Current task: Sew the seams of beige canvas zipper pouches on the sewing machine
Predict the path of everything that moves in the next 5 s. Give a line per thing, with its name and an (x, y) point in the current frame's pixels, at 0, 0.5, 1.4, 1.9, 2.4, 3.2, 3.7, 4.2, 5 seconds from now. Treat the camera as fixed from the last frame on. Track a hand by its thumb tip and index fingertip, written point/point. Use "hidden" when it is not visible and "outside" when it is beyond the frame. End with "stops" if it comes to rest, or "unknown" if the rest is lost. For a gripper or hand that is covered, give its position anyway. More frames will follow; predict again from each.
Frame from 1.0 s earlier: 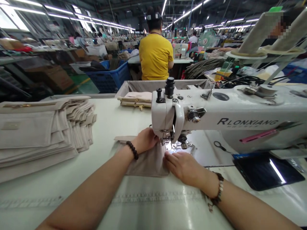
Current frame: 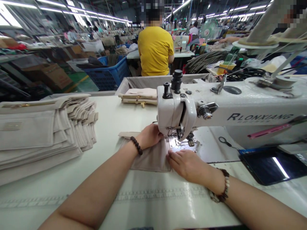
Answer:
beige canvas zipper pouch: (149, 154) (149, 154) (142, 147) (143, 148) (142, 148) (143, 146) (144, 136) (143, 129) (141, 128)
left hand: (162, 133)/(163, 134) (163, 134)/(164, 134) (166, 170)/(167, 158) (166, 165)/(168, 162) (168, 167)/(168, 164) (168, 169)/(171, 164) (165, 154)/(169, 151) (164, 143)/(167, 142) (163, 139)/(164, 139)
right hand: (172, 163)/(170, 162) (173, 163)/(169, 161) (191, 158)/(191, 154) (178, 156)/(178, 153) (174, 168)/(172, 164) (176, 168)/(177, 167) (176, 157)/(172, 153) stops

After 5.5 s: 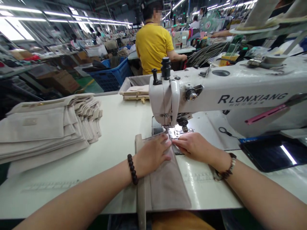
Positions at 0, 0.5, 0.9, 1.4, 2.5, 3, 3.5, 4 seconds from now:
beige canvas zipper pouch: (162, 174) (159, 172) (154, 166) (156, 168) (156, 167) (157, 169) (154, 169) (153, 156)
left hand: (171, 157)/(172, 143) (171, 167)/(171, 148) (156, 189)/(167, 177) (171, 205)/(180, 200) (176, 211)/(175, 207) (178, 208)/(175, 205) (169, 214)/(175, 202) (172, 191)/(172, 191)
right hand: (178, 146)/(175, 145) (178, 148)/(176, 149) (187, 208)/(182, 199) (184, 221)/(178, 209) (192, 215)/(183, 207) (194, 209)/(185, 199) (185, 215)/(180, 208) (179, 192)/(181, 199)

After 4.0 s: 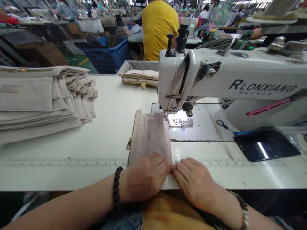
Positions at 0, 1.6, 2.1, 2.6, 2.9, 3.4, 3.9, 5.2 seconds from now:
beige canvas zipper pouch: (151, 139) (149, 104) (148, 103) (141, 112) (136, 118) (140, 134) (140, 132) (142, 123)
left hand: (168, 172)/(167, 172) (161, 120)/(163, 121) (161, 119)/(163, 119) unknown
right hand: (174, 173)/(175, 180) (171, 132)/(168, 132) (170, 132)/(169, 133) (170, 133)/(169, 132) (171, 133)/(170, 132) (174, 134)/(171, 133) (171, 140)/(172, 136) (172, 135)/(174, 141)

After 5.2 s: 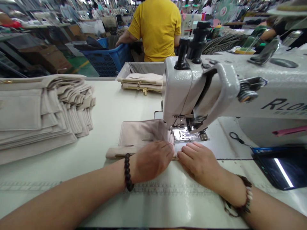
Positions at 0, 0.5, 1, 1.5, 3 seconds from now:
beige canvas zipper pouch: (144, 139) (142, 130) (143, 131) (143, 129) (145, 125)
left hand: (171, 155)/(174, 153) (169, 139)/(173, 138) (167, 150)/(172, 145) (166, 145)/(172, 141) (166, 140)/(171, 137)
right hand: (180, 155)/(182, 161) (181, 142)/(181, 138) (185, 154)/(183, 150) (178, 150)/(176, 142) (178, 145)/(177, 138)

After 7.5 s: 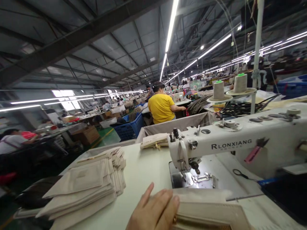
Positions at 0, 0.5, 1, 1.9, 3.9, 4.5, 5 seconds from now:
beige canvas zipper pouch: hidden (190, 213) outside outside (173, 223) (174, 224) (170, 220)

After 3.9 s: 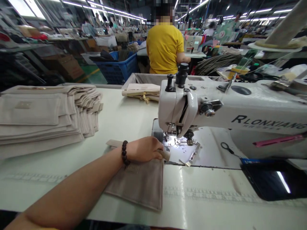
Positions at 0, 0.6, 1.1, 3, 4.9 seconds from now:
beige canvas zipper pouch: (139, 176) (139, 176) (135, 175) (146, 153) (146, 146)
left hand: (162, 157)/(160, 158) (162, 156)/(162, 157) (162, 153)/(160, 154) (164, 132)/(164, 134) unknown

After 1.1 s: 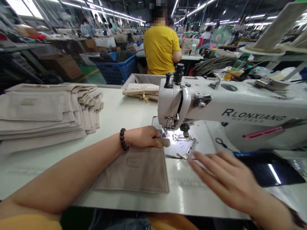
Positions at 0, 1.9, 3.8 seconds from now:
beige canvas zipper pouch: (136, 166) (146, 147) (146, 141)
left hand: (161, 146)/(159, 148) (163, 129)/(163, 130) unknown

